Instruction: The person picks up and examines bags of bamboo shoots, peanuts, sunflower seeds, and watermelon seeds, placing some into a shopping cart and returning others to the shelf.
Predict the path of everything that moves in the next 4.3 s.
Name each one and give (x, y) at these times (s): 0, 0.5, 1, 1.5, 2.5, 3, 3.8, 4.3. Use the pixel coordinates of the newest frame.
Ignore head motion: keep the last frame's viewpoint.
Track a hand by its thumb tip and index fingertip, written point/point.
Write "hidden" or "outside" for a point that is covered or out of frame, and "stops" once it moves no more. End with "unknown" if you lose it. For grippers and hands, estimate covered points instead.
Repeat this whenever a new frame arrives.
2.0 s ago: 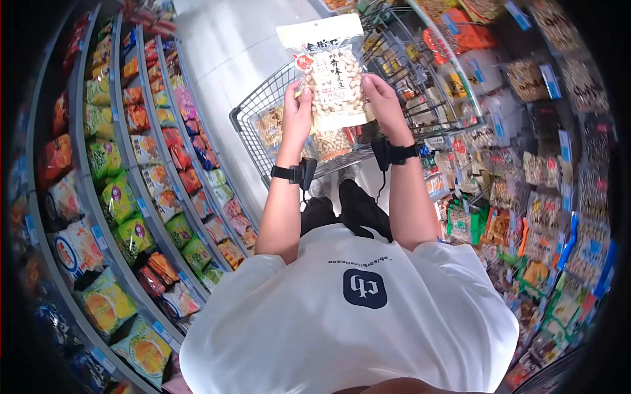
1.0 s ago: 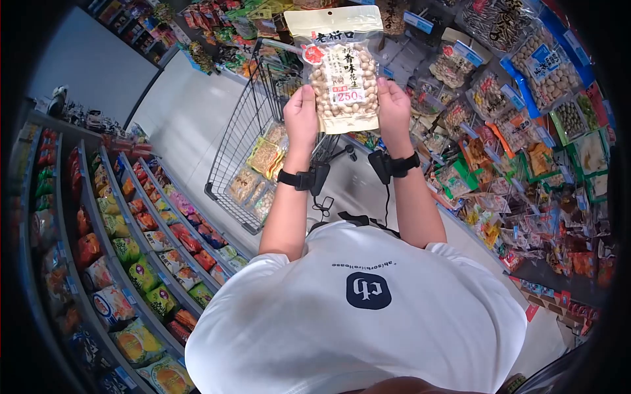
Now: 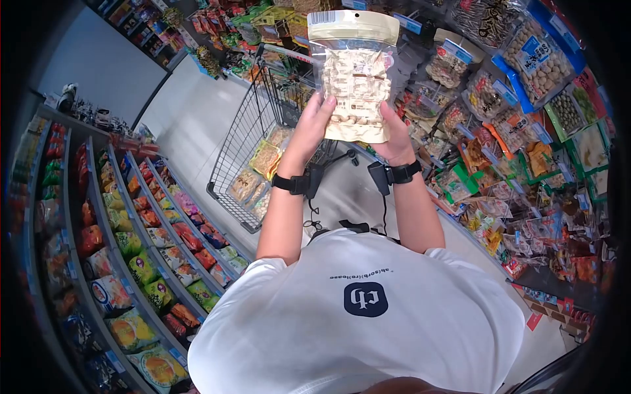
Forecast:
cream and clear bag of peanuts: (355, 77) (377, 84) (400, 93) (383, 74) (433, 84) (440, 79) (442, 79) (443, 74)
left hand: (334, 99)/(336, 88) (360, 105)/(359, 92) (370, 103)/(384, 106) (383, 102)/(367, 77) (418, 92)/(417, 84) (425, 89)/(423, 75) (430, 87)/(426, 72) (433, 79)/(430, 66)
right hand: (384, 102)/(357, 95) (404, 110)/(392, 96) (423, 116)/(412, 104) (396, 98)/(423, 91) (434, 93)/(444, 95) (439, 93)/(450, 91) (445, 88)/(453, 87) (446, 82)/(455, 82)

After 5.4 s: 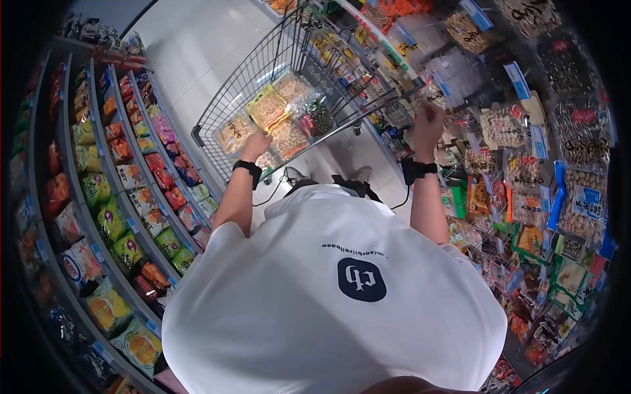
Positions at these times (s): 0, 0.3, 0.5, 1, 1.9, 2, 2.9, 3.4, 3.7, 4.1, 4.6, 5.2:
clear bag of dark watermelon seeds: (315, 116) (315, 116) (315, 116) (315, 116) (315, 116) (312, 104) (306, 99) (301, 40) (380, 30) (418, 57) (411, 57) (371, 36)
clear bag of dark watermelon seeds: hidden hidden hidden hidden hidden hidden hidden (256, 7) outside (345, 8) (345, 22) (353, 26)
wire shopping cart: (301, 94) (286, 103) (282, 104) (271, 87) (252, 55) stops
left hand: (272, 137)/(265, 134) (254, 181)/(254, 182) (250, 180)/(251, 179) (234, 153)/(234, 156) (259, 70)/(257, 74) (265, 65)/(267, 74) (260, 53)/(263, 58) (235, 1)/outside outside outside/(327, 0) (312, 11)/(327, 12) (333, 20)/(340, 16)
right hand: (421, 110)/(424, 104) (326, 137)/(328, 132) (326, 135)/(327, 131) (305, 112)/(306, 109) (281, 61)/(288, 61) (284, 69)/(291, 67) (269, 55)/(282, 54) (270, 10)/outside (371, 3)/outside (443, 62)/(449, 50) (442, 73)/(434, 64) (406, 50)/(396, 42)

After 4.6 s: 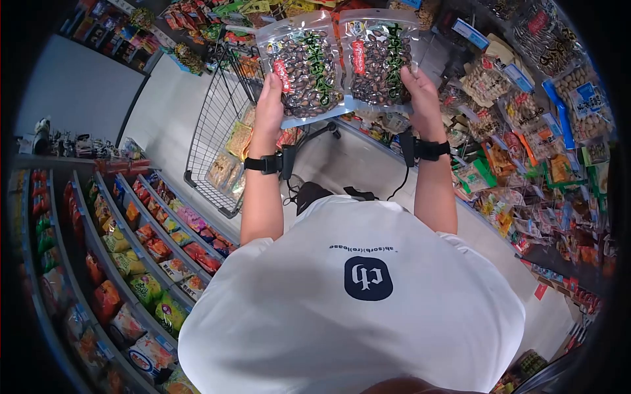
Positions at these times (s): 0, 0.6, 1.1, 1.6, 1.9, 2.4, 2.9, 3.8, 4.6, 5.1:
clear bag of dark watermelon seeds: (379, 63) (336, 62) (340, 52) (391, 72) (421, 87) (432, 110) (430, 110) hidden (420, 92) (428, 87)
clear bag of dark watermelon seeds: (304, 69) (311, 70) (331, 51) (366, 65) (327, 58) (315, 71) (319, 78) (358, 88) hidden hidden
left hand: (272, 74)/(285, 67) (292, 74)/(296, 66) (357, 95)/(326, 55) (346, 96)/(336, 63) (315, 86)/(310, 69) (288, 83)/(296, 75) (282, 82)/(298, 77) (344, 116)/(342, 95) (416, 61)/(405, 37) (439, 47)/(437, 44)
right hand: (404, 70)/(394, 65) (363, 68)/(353, 64) (330, 89)/(355, 58) (381, 93)/(378, 81) (408, 113)/(404, 102) (417, 136)/(406, 122) (415, 138)/(402, 124) (367, 115)/(400, 104) (446, 86)/(447, 78) (463, 67)/(463, 66)

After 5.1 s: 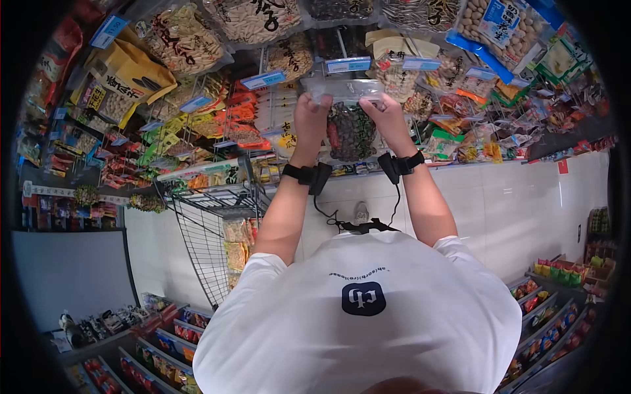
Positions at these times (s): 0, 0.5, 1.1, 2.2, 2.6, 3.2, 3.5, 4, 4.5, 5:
clear bag of dark watermelon seeds: (348, 120) (346, 115) (348, 101) (344, 76) (341, 72) stops
wire shopping cart: (219, 232) (219, 232) (219, 232) (219, 232) (219, 232) (219, 232) (219, 232) (229, 257) (223, 252) (220, 254)
left hand: (328, 98)/(325, 95) (325, 86)/(320, 92) (326, 72)/(323, 75) (320, 50)/(320, 56) (320, 50)/(316, 51) (247, 206)/(251, 204) (263, 291)/(264, 291) (262, 311)/(262, 309) (264, 305)/(266, 303) (252, 303)/(255, 303)
right hand: (362, 103)/(361, 98) (358, 86)/(357, 85) (361, 75)/(359, 72) (353, 51)/(354, 53) (356, 67)/(365, 61) (354, 135)/(353, 129) (319, 189)/(318, 189) (266, 226)/(265, 223) (244, 235)/(243, 234) (234, 240)/(235, 236)

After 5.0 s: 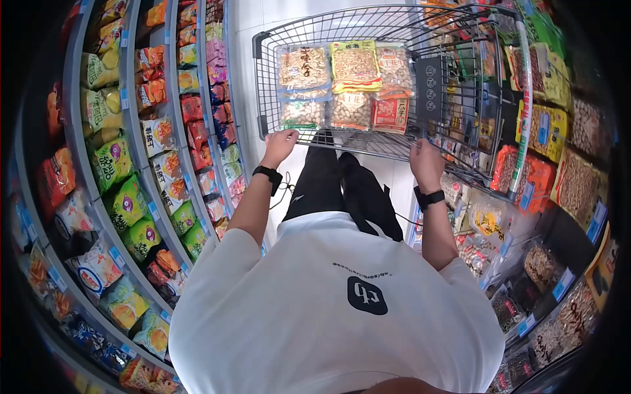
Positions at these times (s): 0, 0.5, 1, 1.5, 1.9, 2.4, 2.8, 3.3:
clear bag of pale sunflower seeds: (304, 68) (306, 63) (307, 60) (361, 46) (502, 113) (543, 206) (552, 252) (547, 249)
wire shopping cart: (380, 89) (377, 73) stops
left hand: (296, 133)/(295, 133) (286, 67)/(281, 73) (291, 61)/(287, 67) (332, 77)/(325, 55) (464, 202)/(471, 148) (487, 290)/(510, 256) (473, 317)/(499, 322) (502, 325)/(512, 300)
right hand: (415, 145)/(418, 143) (329, 65)/(332, 70) (318, 58)/(323, 63) (373, 79)/(381, 72) (515, 228)/(516, 205) (510, 298)/(527, 279) (505, 318)/(519, 292) (510, 322)/(520, 301)

